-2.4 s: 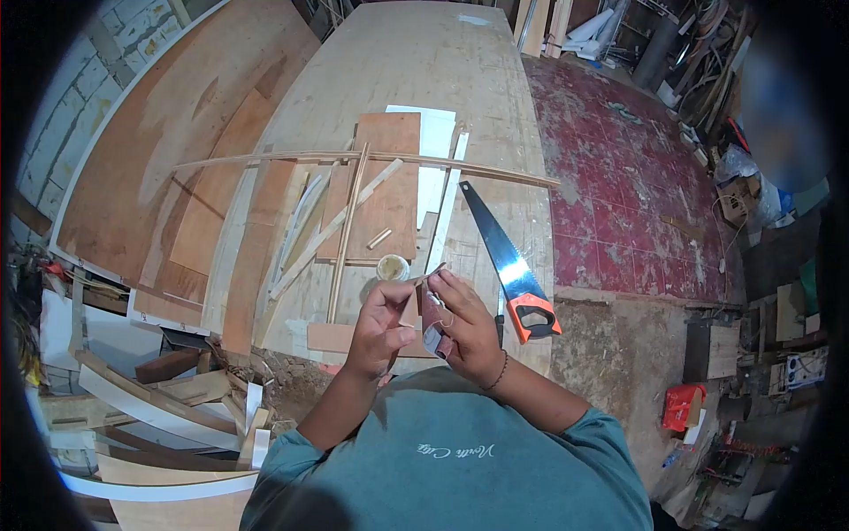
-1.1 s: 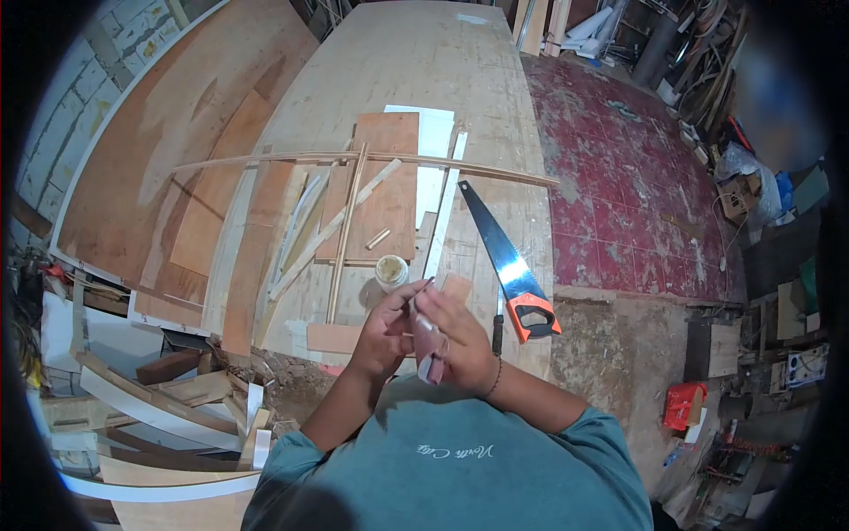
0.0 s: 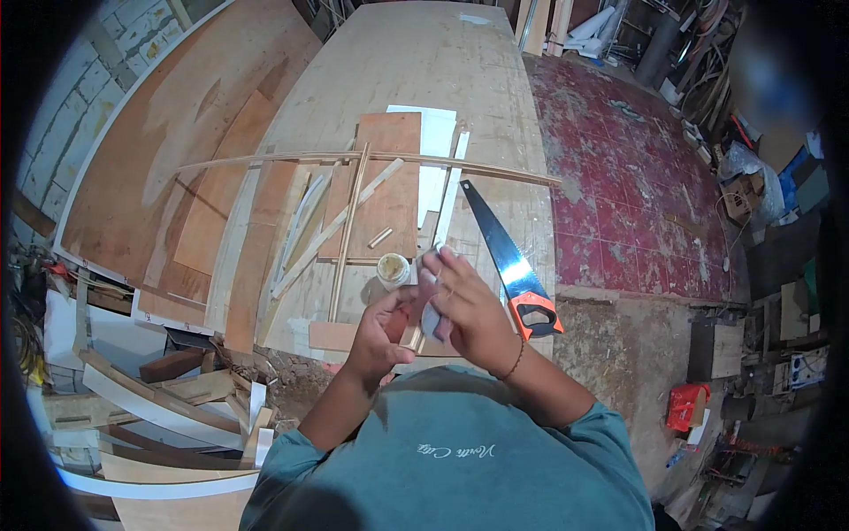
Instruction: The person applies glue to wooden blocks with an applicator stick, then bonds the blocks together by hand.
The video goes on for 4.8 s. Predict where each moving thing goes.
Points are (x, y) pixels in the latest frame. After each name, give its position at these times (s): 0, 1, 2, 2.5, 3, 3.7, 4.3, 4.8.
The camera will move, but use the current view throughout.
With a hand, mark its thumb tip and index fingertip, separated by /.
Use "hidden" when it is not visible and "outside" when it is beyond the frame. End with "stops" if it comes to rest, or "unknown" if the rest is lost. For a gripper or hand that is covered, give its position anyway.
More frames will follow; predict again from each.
folded reddish sandpaper: (432, 299) (486, 338) (544, 293) (514, 294) (496, 325) (488, 322) (506, 290) (508, 302)
narrow wooden block: (415, 333) (478, 298) (498, 307) (496, 301) (480, 286) (474, 306) (474, 300) (481, 311)
left hand: (409, 358)/(430, 290) (470, 327)/(491, 270) (492, 339)/(501, 280) (496, 332)/(501, 275) (471, 310)/(478, 261) (480, 325)/(474, 277) (462, 325)/(466, 281) (474, 344)/(472, 278)
right hand: (431, 340)/(409, 302) (482, 346)/(483, 314) (531, 308)/(538, 281) (499, 329)/(503, 298) (497, 328)/(494, 301) (484, 337)/(483, 309) (504, 300)/(502, 277) (501, 318)/(506, 293)

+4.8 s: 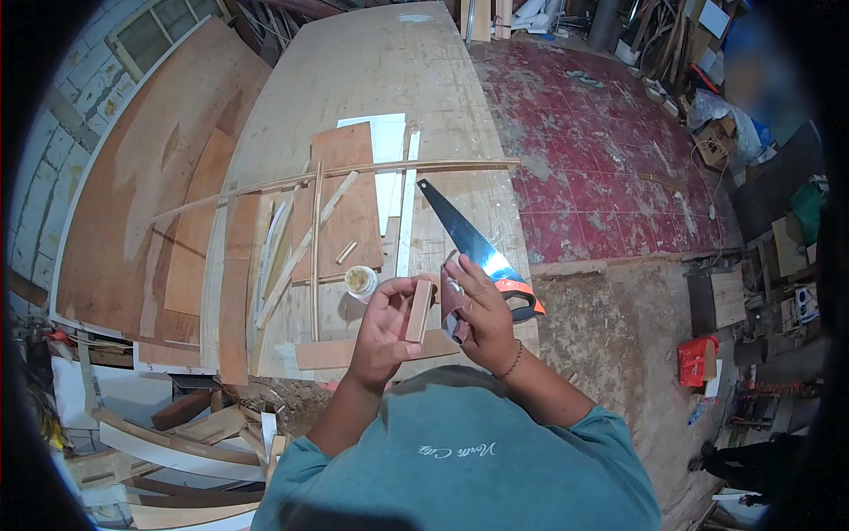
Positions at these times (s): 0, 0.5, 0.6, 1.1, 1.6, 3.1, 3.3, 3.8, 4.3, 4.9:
folded reddish sandpaper: (452, 297) (439, 325) (437, 344) (425, 343) (463, 275) (435, 306) (446, 309) (467, 264) (445, 283) (422, 310)
narrow wooden block: (419, 312) (426, 339) (424, 335) (415, 316) (406, 295) hidden (342, 246) (397, 272) (415, 299) (361, 318)
left hand: (415, 346)/(408, 280) (426, 369)/(410, 294) (432, 356)/(411, 285) (415, 316)/(413, 269) (378, 319)/(403, 270) (414, 300)/(421, 292) (336, 256)/(355, 246) (386, 286)/(377, 268) (428, 307)/(429, 297) (365, 294)/(374, 286)
right hand: (450, 315)/(446, 289) (442, 344)/(431, 318) (438, 352)/(426, 331) (432, 341)/(418, 315) (462, 291)/(450, 269) (455, 321)/(426, 294) (456, 322)/(438, 301) (460, 286)/(450, 256) (447, 311)/(428, 280) (448, 319)/(427, 299)

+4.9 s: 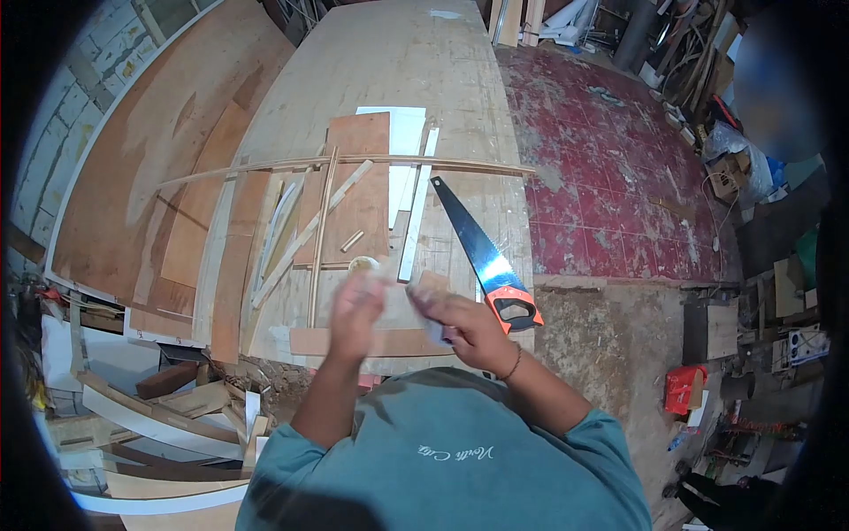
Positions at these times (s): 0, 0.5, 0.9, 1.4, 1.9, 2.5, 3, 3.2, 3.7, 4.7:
folded reddish sandpaper: (430, 311) (455, 270) (442, 258) stops
narrow wooden block: (365, 311) (332, 317) (310, 334) (324, 329) (363, 327) (396, 308) (405, 310) (403, 307) (401, 313) (402, 318)
square plywood block: (432, 283) (432, 283) (432, 283) (425, 285) (412, 297) (423, 311) (429, 317) stops
left hand: (373, 287)/(383, 281) (326, 316)/(336, 309) (309, 335)/(318, 328) (321, 328)/(330, 325) (365, 328)/(370, 329) (404, 320)/(399, 311) (412, 320)/(407, 312) (409, 320)/(405, 306) (410, 332)/(402, 291) (407, 350)/(401, 291)
right hand: (454, 322)/(436, 300) (449, 277)/(451, 266) (439, 271)/(439, 269) (430, 296)/(437, 275) (416, 316)/(423, 280) (430, 338)/(434, 290) (426, 341)/(436, 286) (425, 342)/(436, 286) stops

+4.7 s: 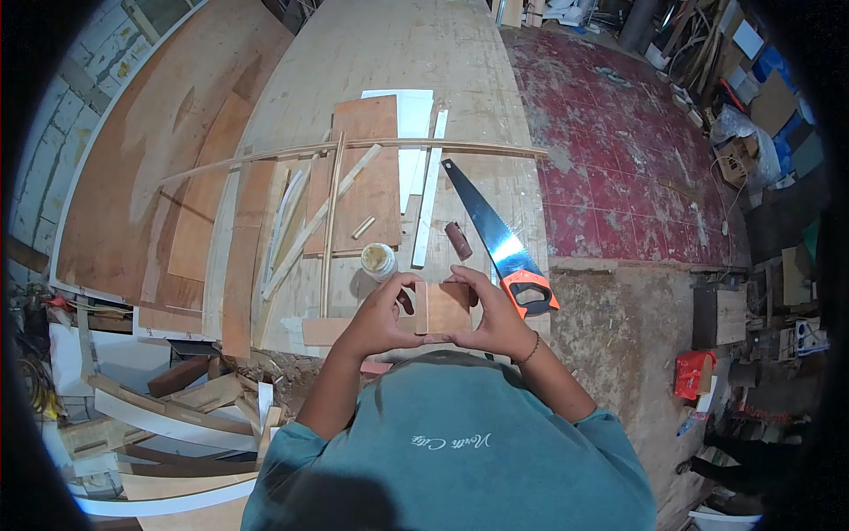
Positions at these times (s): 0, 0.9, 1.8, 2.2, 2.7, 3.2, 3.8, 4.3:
left hand: (428, 342)/(420, 280) (428, 344)/(417, 283) (428, 343)/(421, 283) (433, 352)/(417, 274) (420, 309)/(421, 304) (425, 328)/(418, 306) (425, 311)/(419, 295) (426, 316)/(414, 283)
right hand: (448, 338)/(455, 268) (452, 340)/(456, 270) (453, 343)/(462, 268) (455, 341)/(461, 271) (446, 329)/(458, 264) (448, 314)/(448, 301) stops

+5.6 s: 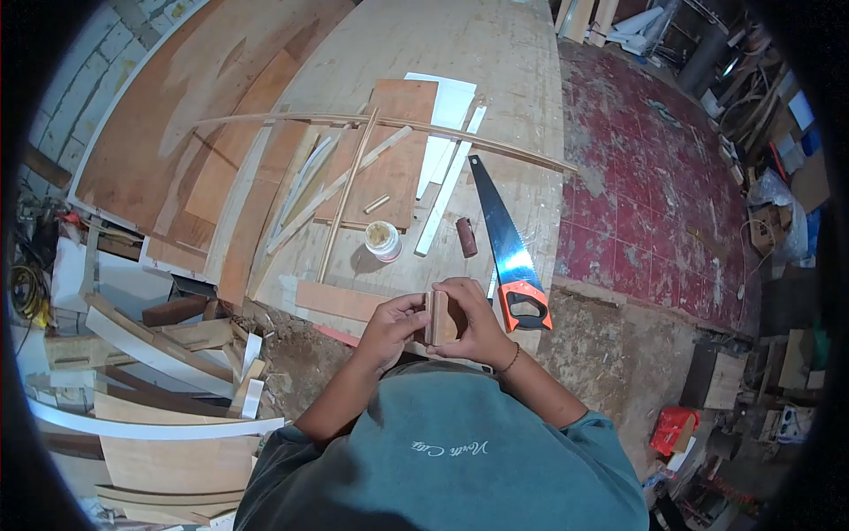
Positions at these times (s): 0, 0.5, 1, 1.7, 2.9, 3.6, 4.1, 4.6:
narrow wooden block: (439, 317) (446, 335) (456, 291) (394, 286) (368, 282) (299, 243) (310, 245) (300, 254)
square plywood block: (430, 317) (433, 334) (404, 311) (355, 278) stops
narrow wooden block: (377, 204) (377, 204) (377, 204) (377, 204) (359, 203) (286, 241) (298, 244) (289, 252)
left hand: (428, 312)/(434, 293) (435, 329)/(449, 306) (388, 308)/(408, 293) (350, 272)/(355, 270) (362, 211)/(370, 193) (289, 242)/(298, 218) (300, 246)/(311, 222) (293, 253)/(302, 229)
right hand: (432, 348)/(437, 286) (437, 366)/(436, 303) (444, 322)/(453, 265) (393, 283)/(389, 279) (365, 287)/(382, 263) (298, 251)/(308, 222) (309, 253)/(320, 222) (302, 261)/(308, 229)

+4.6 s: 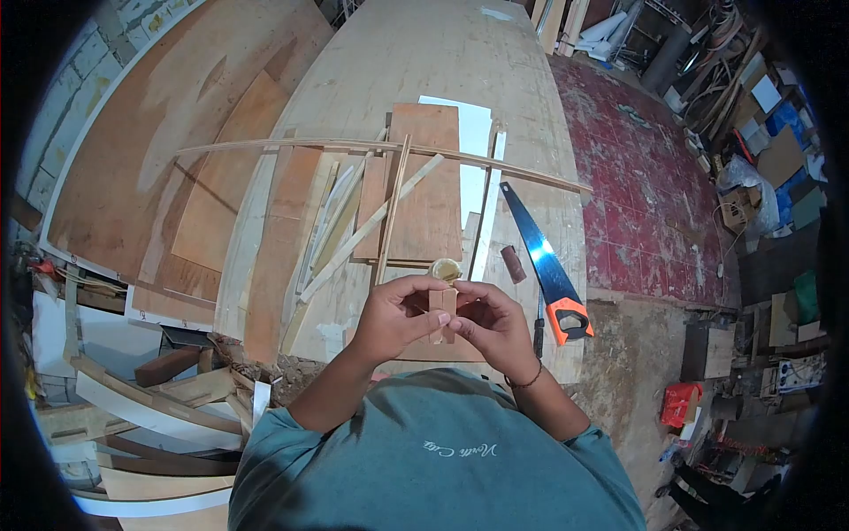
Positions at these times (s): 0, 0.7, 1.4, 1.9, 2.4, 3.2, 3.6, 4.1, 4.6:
narrow wooden block: (450, 315) (461, 334) (492, 334) (485, 302) (489, 300) (505, 330) (524, 338) (531, 338) (532, 338)
square plywood block: (412, 313) (412, 313) (412, 313) (412, 313) (420, 314) (485, 330) (505, 338) (516, 338) (517, 338)
narrow wooden block: (436, 315) (449, 333) (480, 333) (479, 302) (484, 299) (500, 331) (520, 338) (527, 338) (529, 339)
left hand: (444, 316)/(445, 286) (449, 324)/(444, 290) (481, 322)/(468, 284) (410, 315)/(401, 308) (418, 322)/(414, 305) (491, 324)/(493, 298) (514, 337)/(506, 302) (527, 337)/(516, 300) (530, 336)/(517, 299)
right hand: (453, 322)/(454, 286) (450, 374)/(468, 283) (480, 367)/(488, 288) (478, 317)/(491, 283) (480, 317)/(496, 286) (492, 369)/(507, 298) (504, 376)/(538, 295) (509, 377)/(548, 292) (510, 377)/(550, 293)

